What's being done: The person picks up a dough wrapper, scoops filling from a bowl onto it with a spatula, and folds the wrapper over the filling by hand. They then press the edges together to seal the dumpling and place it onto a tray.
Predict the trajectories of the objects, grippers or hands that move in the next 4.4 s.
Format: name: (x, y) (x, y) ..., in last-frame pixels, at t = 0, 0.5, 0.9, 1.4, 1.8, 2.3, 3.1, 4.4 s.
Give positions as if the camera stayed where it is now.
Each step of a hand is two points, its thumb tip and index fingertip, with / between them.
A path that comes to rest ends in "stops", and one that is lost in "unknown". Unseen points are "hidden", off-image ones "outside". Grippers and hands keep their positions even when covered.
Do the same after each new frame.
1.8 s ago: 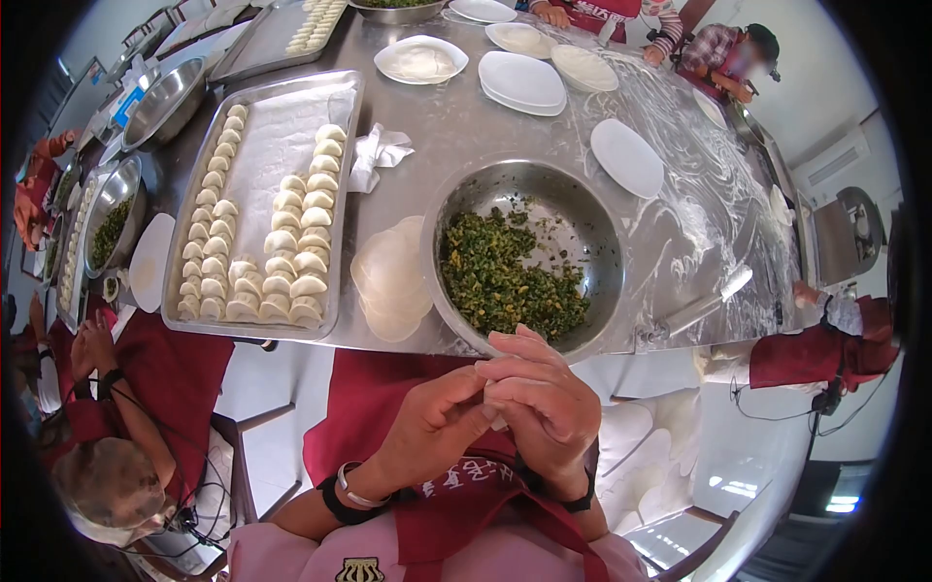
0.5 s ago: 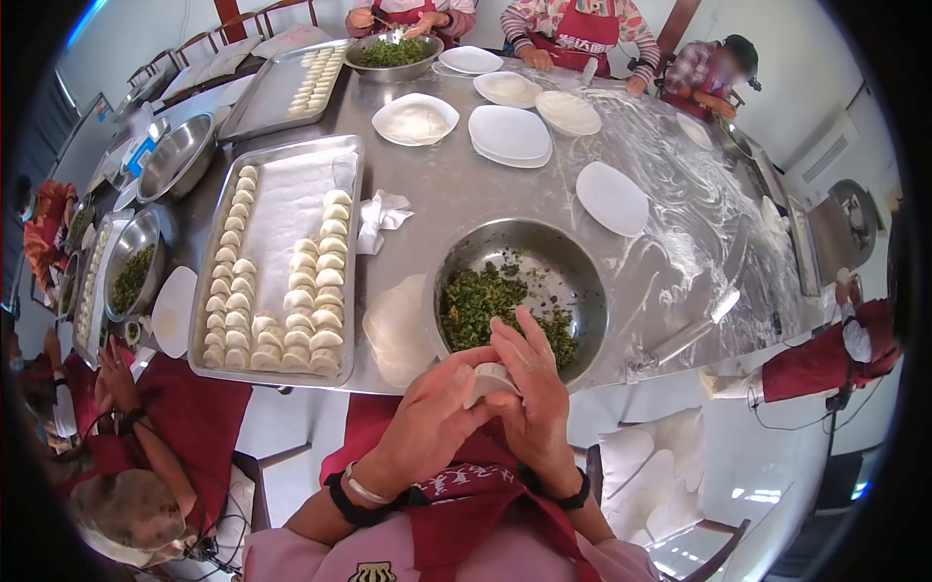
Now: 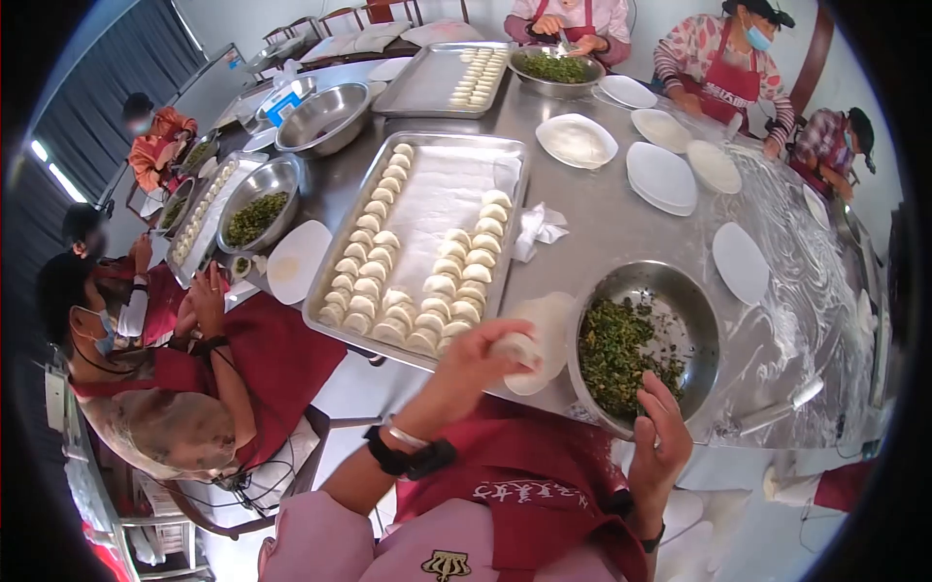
white crescent dumpling: (515, 349) (405, 271) (414, 281) (417, 288) stops
round dough wrapper (dumpling): hidden hidden hidden hidden hidden hidden (551, 340) (577, 379)
flat metal spatula: hidden hidden (636, 406) (636, 406) (636, 406) (648, 413) (657, 413) (672, 359)
left hand: (521, 357)/(532, 330) (404, 275)/(413, 257) (412, 287)/(423, 273) (413, 282)/(427, 273) (409, 280)/(427, 271) (407, 286)/(431, 275) (545, 332)/(543, 321) (572, 370)/(586, 355)
right hand: (643, 418)/(647, 392) (635, 439)/(635, 422) (631, 444)/(630, 428) (636, 444)/(636, 429) (638, 445)/(637, 431) (654, 444)/(653, 429) (646, 443)/(648, 427) (691, 353)/(681, 352)

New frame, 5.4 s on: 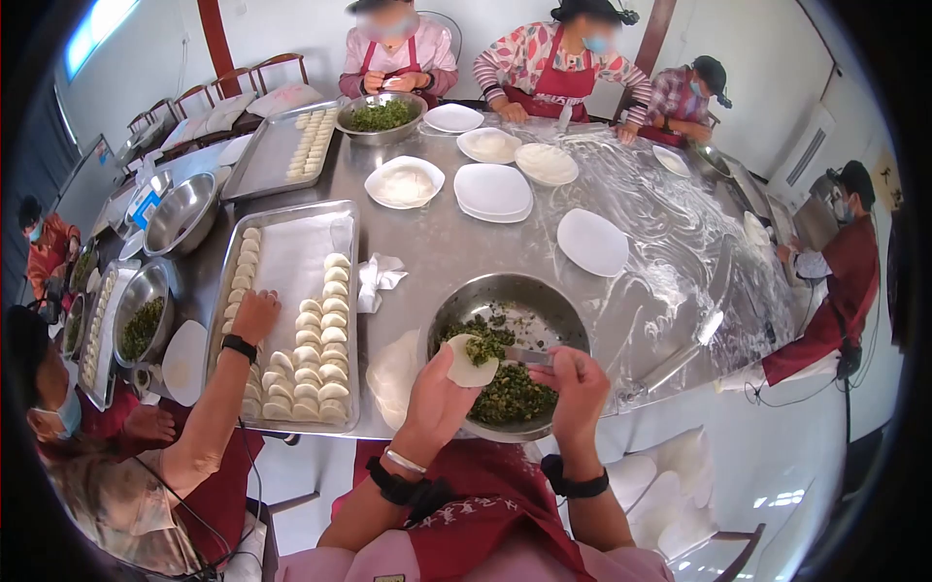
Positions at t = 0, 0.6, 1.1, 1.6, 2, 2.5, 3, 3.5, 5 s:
round dough wrapper (dumpling): (470, 361) (461, 370) (471, 393) (473, 398) (469, 392) (492, 403) (492, 417) (489, 390) (493, 405)
flat metal spatula: (527, 356) (518, 374) (520, 387) (520, 389) (551, 397) hidden hidden hidden hidden
left hand: (447, 344)/(473, 336) (432, 350)/(465, 345) (439, 370)/(479, 367) (441, 373)/(482, 372) (442, 371)/(476, 368) (465, 383)/(500, 377) (507, 429)/(511, 394) (486, 398)/(489, 369) (491, 417)/(491, 389)
right hand: (557, 358)/(550, 352) (556, 382)/(548, 375) (559, 367)/(546, 372) (556, 371)/(544, 373) (572, 398)/(569, 393) (510, 435)/(511, 411) (504, 419)/(510, 403) (509, 407)/(519, 381) (501, 411)/(509, 401)

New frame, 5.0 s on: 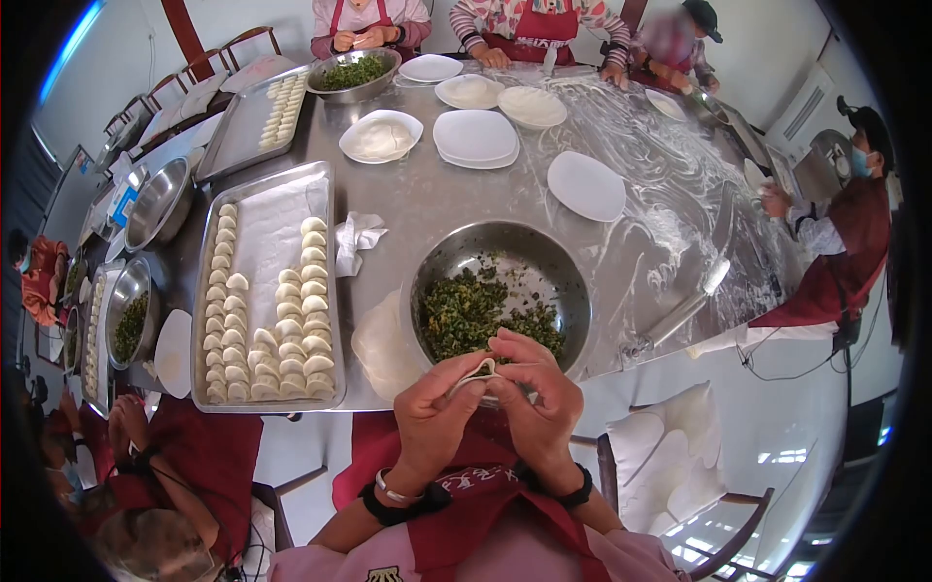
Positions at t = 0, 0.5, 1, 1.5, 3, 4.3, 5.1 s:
round dough wrapper (dumpling): (481, 372) (487, 378) (480, 387) (480, 379) (482, 392) (494, 397) (488, 387)
left hand: (479, 386)/(478, 353) (480, 391)/(482, 354) (473, 400)/(487, 368) (481, 392)/(481, 352) (487, 398)/(482, 347) (496, 413)/(500, 370) (458, 379)/(487, 358)
right hand: (490, 380)/(498, 368) (490, 384)/(494, 359) (485, 395)/(490, 378) (494, 382)/(498, 363) (486, 396)/(486, 379) (480, 410)/(483, 382) (477, 390)/(480, 350)

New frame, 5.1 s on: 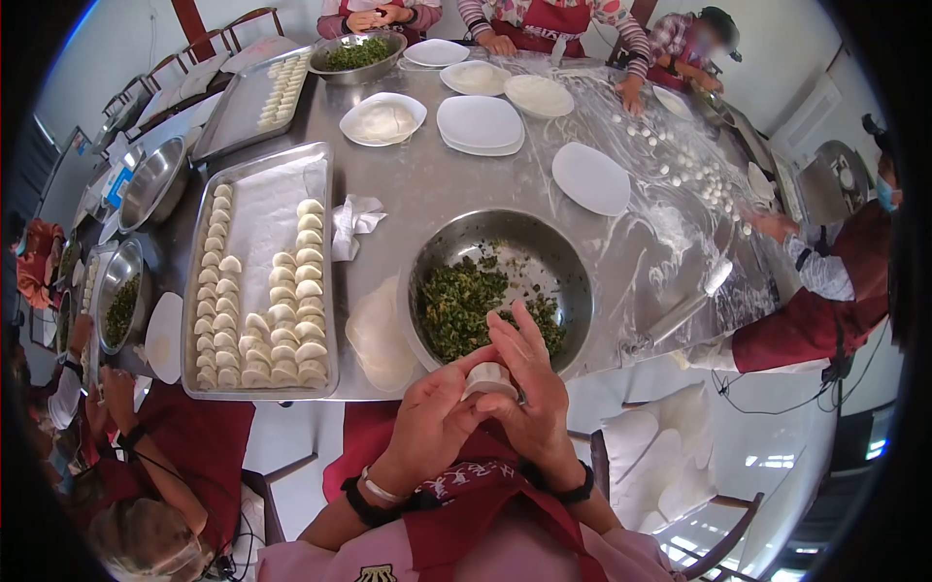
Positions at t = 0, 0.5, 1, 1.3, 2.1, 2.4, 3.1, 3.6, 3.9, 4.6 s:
round dough wrapper (dumpling): (489, 383) (489, 386) (490, 384) (489, 385) (486, 409) (484, 412) (493, 398) (490, 411) (491, 415) (472, 391)
left hand: (458, 373)/(488, 352) (474, 383)/(497, 347) (474, 382)/(497, 344) (475, 382)/(498, 347) (468, 371)/(516, 375) (468, 372)/(517, 369) (467, 378)/(507, 374) (462, 380)/(501, 398) (460, 379)/(502, 397) (445, 371)/(489, 356)
right hand: (479, 386)/(483, 344) (487, 383)/(489, 340) (497, 379)/(504, 364) (500, 381)/(503, 369) (492, 415)/(488, 392) (490, 405)/(488, 391) (491, 385)/(491, 377) (482, 393)/(479, 385) (478, 397)/(477, 385) (467, 396)/(468, 358)

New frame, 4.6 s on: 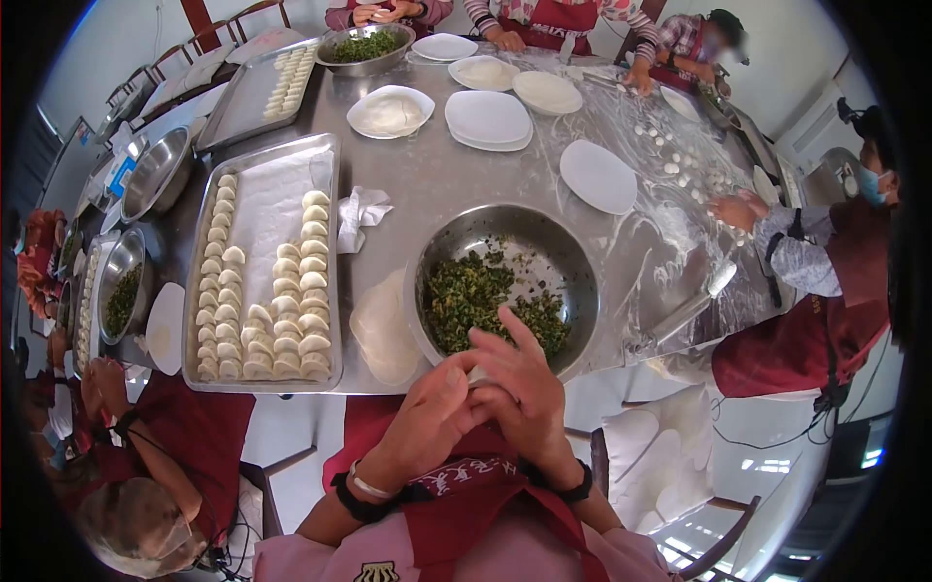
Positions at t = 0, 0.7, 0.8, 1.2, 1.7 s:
round dough wrapper (dumpling): (479, 387) (475, 378) (472, 380) (326, 343) (246, 290)
left hand: (454, 366)/(497, 351) (455, 355)/(489, 348) (463, 365)/(486, 352) (329, 350)/(332, 320) (245, 290)/(243, 279)
right hand: (474, 391)/(476, 353) (450, 387)/(468, 353) (447, 389)/(466, 355) (514, 375)/(513, 337) (526, 392)/(519, 361)

